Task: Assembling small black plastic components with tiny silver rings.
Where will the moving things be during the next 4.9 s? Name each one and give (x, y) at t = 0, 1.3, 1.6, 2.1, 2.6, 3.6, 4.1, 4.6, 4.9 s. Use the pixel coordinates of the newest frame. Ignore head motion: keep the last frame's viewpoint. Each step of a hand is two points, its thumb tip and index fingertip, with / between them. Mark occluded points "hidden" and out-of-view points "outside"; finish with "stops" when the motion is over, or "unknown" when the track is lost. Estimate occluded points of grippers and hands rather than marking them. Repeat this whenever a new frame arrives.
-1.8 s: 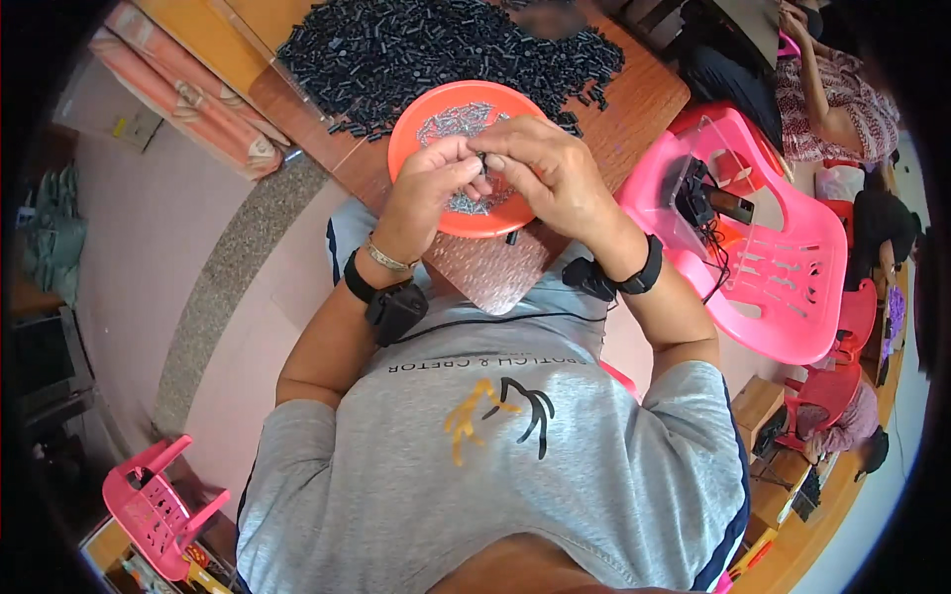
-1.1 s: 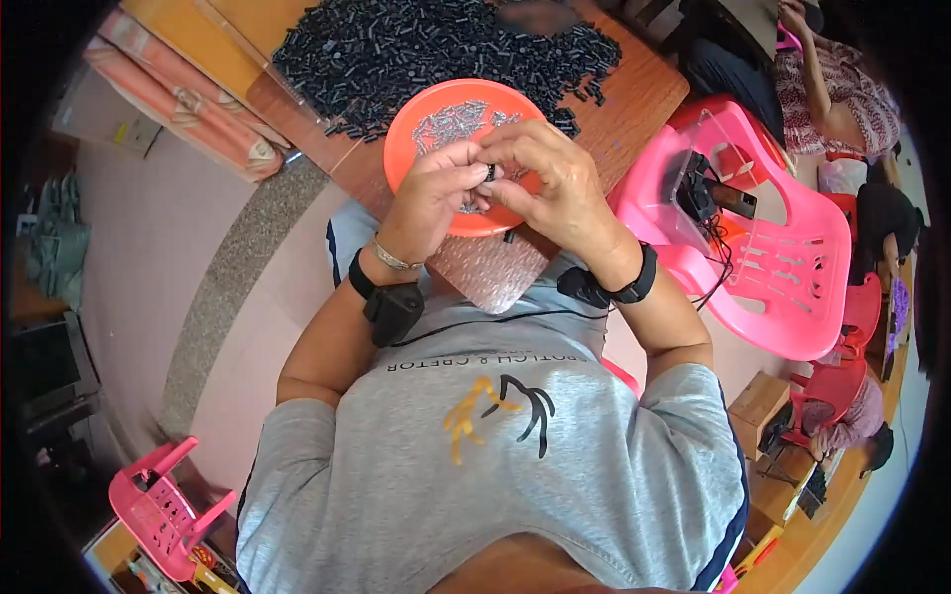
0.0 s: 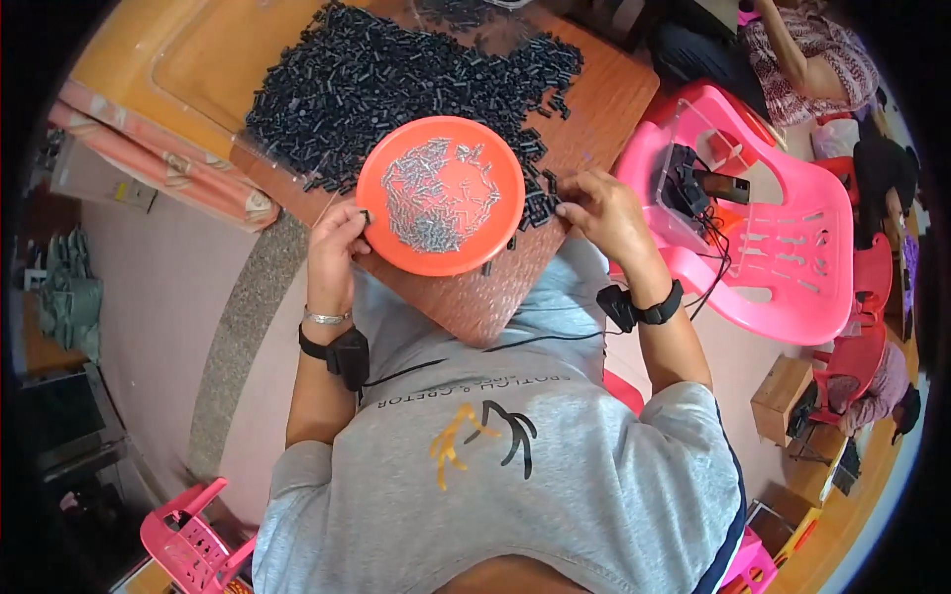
orange bowl of silver pieces: (440, 196) (380, 298) (388, 268) (393, 233) (398, 229) stops
small black plastic component: (366, 217) (312, 293) (320, 274) (322, 245) (306, 249) (277, 270) (284, 275) (287, 278) (278, 222)
left hand: (353, 215)/(366, 210) (306, 292)/(316, 291) (312, 273)/(322, 269) (314, 244)/(325, 241) (297, 249)/(306, 243) (268, 270)/(279, 263) (274, 276)/(285, 271) (277, 277)/(288, 272) (266, 225)/(290, 209)
right hand: (565, 205)/(568, 188) (461, 285)/(456, 277) (459, 242)/(458, 234) (555, 175)/(550, 165) (559, 222)/(561, 197) (576, 168)/(576, 159) (516, 170)/(516, 160) (513, 175)/(508, 165) (521, 154)/(520, 144)

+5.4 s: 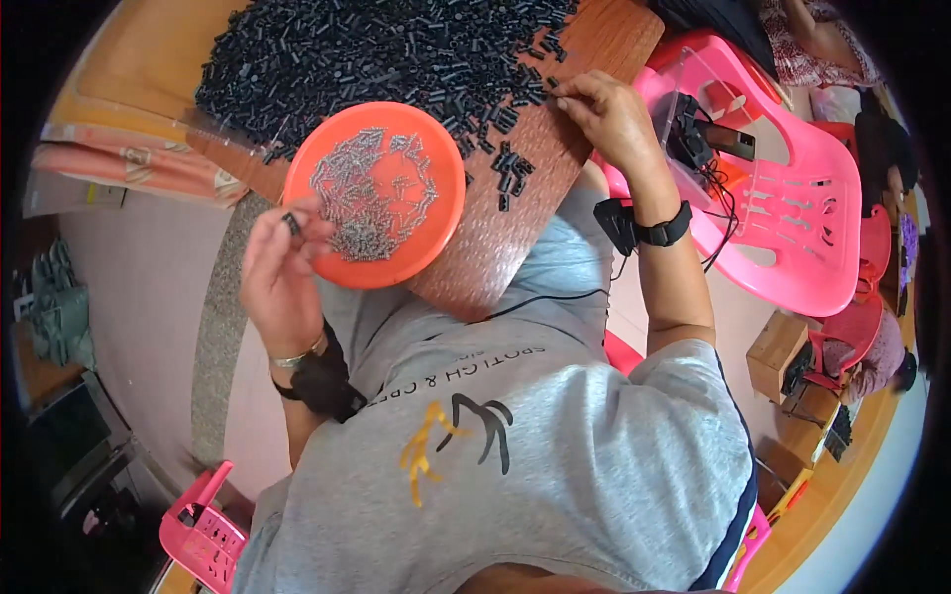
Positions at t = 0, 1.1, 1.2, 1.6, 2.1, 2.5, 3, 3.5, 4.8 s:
small black plastic component: (291, 224) (233, 245) (234, 243) (240, 232) (242, 236) (247, 237) (249, 232) (255, 225) (247, 227)
left hand: (280, 224)/(299, 207) (221, 251)/(238, 238) (222, 248)/(239, 236) (227, 236)/(243, 227) (230, 240)/(245, 230) (235, 241)/(249, 233) (239, 234)/(252, 230) (243, 226)/(258, 221) (235, 231)/(253, 223)
right hand: (566, 103)/(566, 91) (512, 71)/(502, 60) (516, 77)/(508, 69) (481, 94)/(473, 90) (470, 89)/(460, 84) (459, 93)/(453, 86) (499, 46)/(490, 37) (478, 76)/(468, 67) (493, 70)/(494, 62)

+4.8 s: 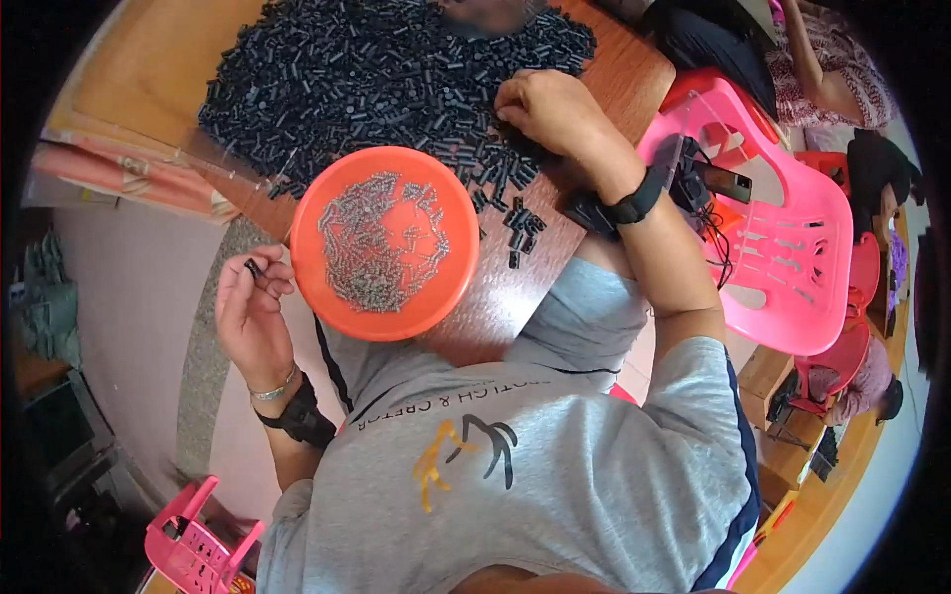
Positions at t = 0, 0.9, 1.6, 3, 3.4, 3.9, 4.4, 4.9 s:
small black plastic component: (253, 267) (271, 267) (261, 199) (404, 180) (405, 186) (410, 192) stops
small black plastic component: hidden hidden hidden (409, 157) (411, 157) (413, 173) (418, 189) (409, 183)
left hand: (240, 271)/(258, 263) (258, 268)/(274, 260) (247, 199)/(271, 188) (391, 179)/(412, 181) (393, 187)/(413, 186) (398, 189)/(417, 191) (413, 204)/(412, 205) (405, 192)/(415, 197)
right hand: (507, 114)/(508, 106) (505, 111)/(495, 104) (497, 106)/(496, 98) (414, 140)/(406, 138) (420, 151)/(409, 138) (422, 167)/(412, 156) (432, 181)/(421, 172) (423, 180)/(409, 166)

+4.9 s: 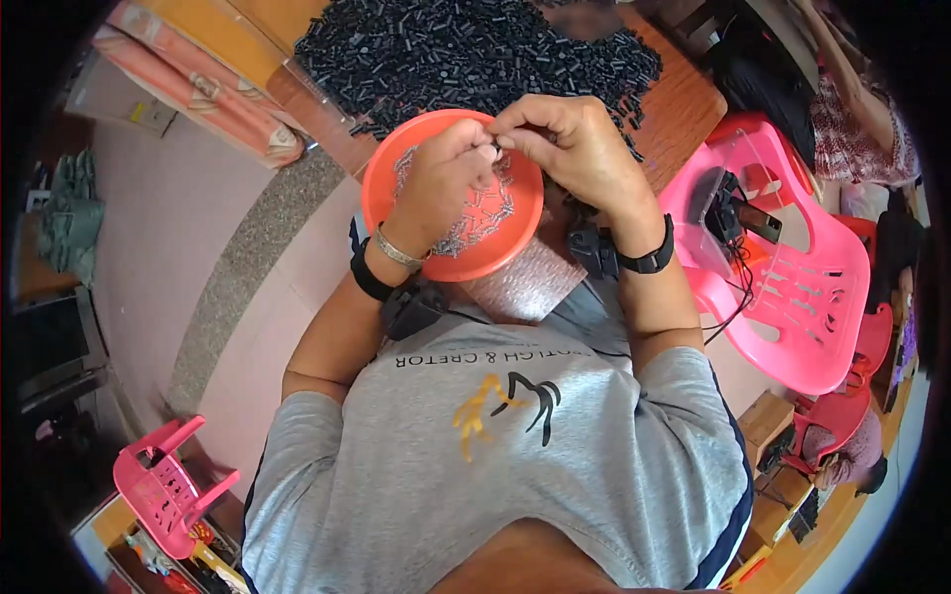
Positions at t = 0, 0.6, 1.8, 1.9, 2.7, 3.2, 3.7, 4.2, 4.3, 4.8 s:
small black plastic component: (495, 150) (491, 131) (485, 140) (486, 141) hidden hidden hidden hidden hidden hidden
small black plastic component: (495, 141) (490, 122) (488, 134) (489, 134) hidden hidden hidden hidden hidden hidden
small black plastic component: hidden hidden hidden hidden hidden hidden (555, 117) (516, 164) (511, 166) (481, 171)
left hand: (487, 150)/(493, 158) (477, 124)/(495, 133) (471, 131)/(493, 137) (471, 131)/(493, 138) (438, 134)/(459, 139) (421, 141)/(444, 144) (459, 137)/(484, 142) (499, 156)/(509, 165) (499, 164)/(509, 172) (468, 167)/(484, 177)
right hand: (507, 141)/(498, 127) (487, 151)/(495, 108) (487, 153)/(491, 130) (487, 153)/(492, 130) outside (577, 102)/(576, 90) (558, 127)/(554, 112) (529, 165)/(520, 150) (525, 170)/(514, 153) (488, 185)/(474, 159)

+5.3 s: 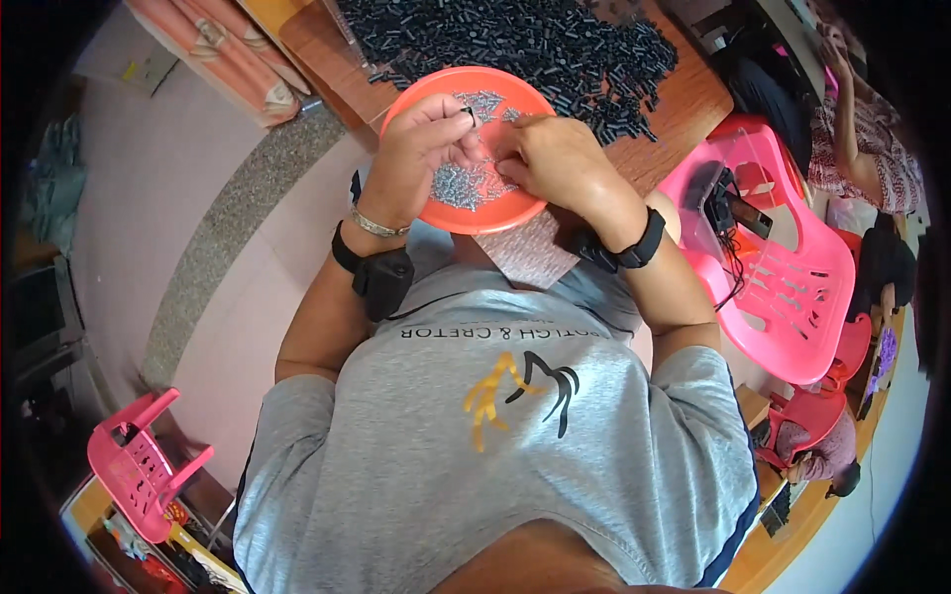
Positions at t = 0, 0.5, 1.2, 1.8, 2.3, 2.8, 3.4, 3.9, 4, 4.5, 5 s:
small black plastic component: (470, 116) (490, 132) (489, 145) (484, 138) (484, 137) (531, 130) (535, 140) (540, 160) (542, 163) (539, 165) (525, 136)
tiny silver metal piece: hidden (510, 122) (497, 137) hidden hidden hidden hidden hidden hidden hidden hidden
small black plastic component: hidden hidden hidden hidden hidden (559, 109) (544, 129) (545, 152) (547, 155) (542, 159) (526, 126)
left hand: (461, 115)/(477, 124) (481, 132)/(498, 139) (491, 153)/(489, 152) (482, 138)/(485, 144) (479, 138)/(485, 142) (526, 132)/(535, 143) (533, 146)/(534, 157) (536, 164)/(533, 177) (539, 167)/(536, 181) (538, 169)/(537, 181) (517, 135)/(531, 148)
right hand: (512, 167)/(513, 155) (521, 131)/(517, 125) (507, 142)/(504, 138) (639, 89)/(637, 83) (608, 87)/(603, 78) (569, 106)/(554, 97) (555, 125)/(550, 128) (555, 147)/(556, 140) (555, 150)/(558, 142) (548, 154)/(551, 143) (533, 162)/(520, 112)

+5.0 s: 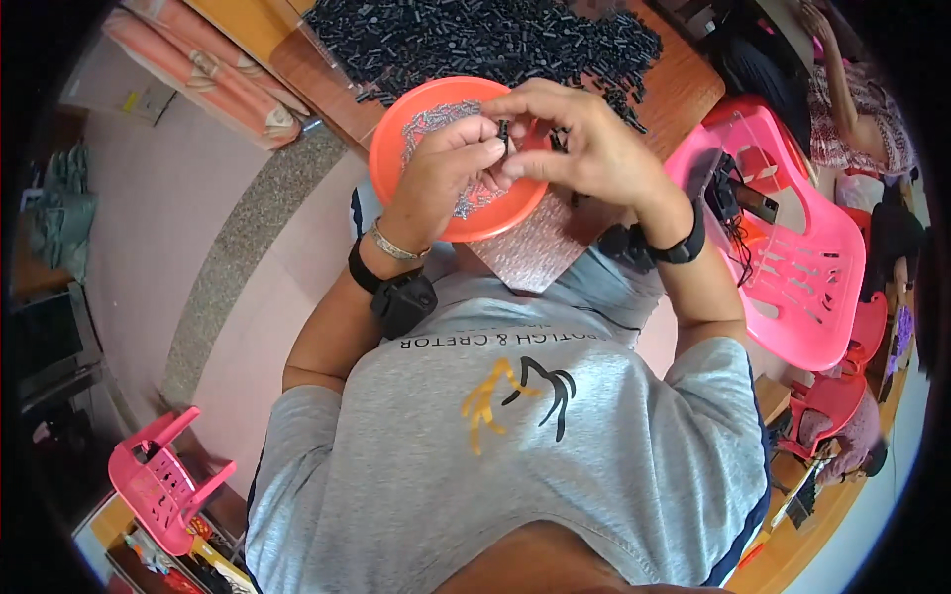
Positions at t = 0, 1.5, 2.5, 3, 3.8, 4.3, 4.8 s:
small black plastic component: (502, 129) (495, 147) hidden hidden hidden hidden hidden
small black plastic component: hidden hidden hidden hidden (503, 118) (489, 130) (495, 137)
left hand: (494, 140)/(510, 151) (480, 142)/(502, 148) (462, 140)/(484, 146) (458, 139)/(479, 149) (488, 122)/(509, 131) (476, 125)/(497, 141) (482, 129)/(500, 141)
right hand: (511, 164)/(493, 117) (492, 166)/(488, 132) outside (581, 74)/(583, 65) (514, 117)/(502, 105) (499, 144)/(486, 119) (502, 149)/(487, 120)

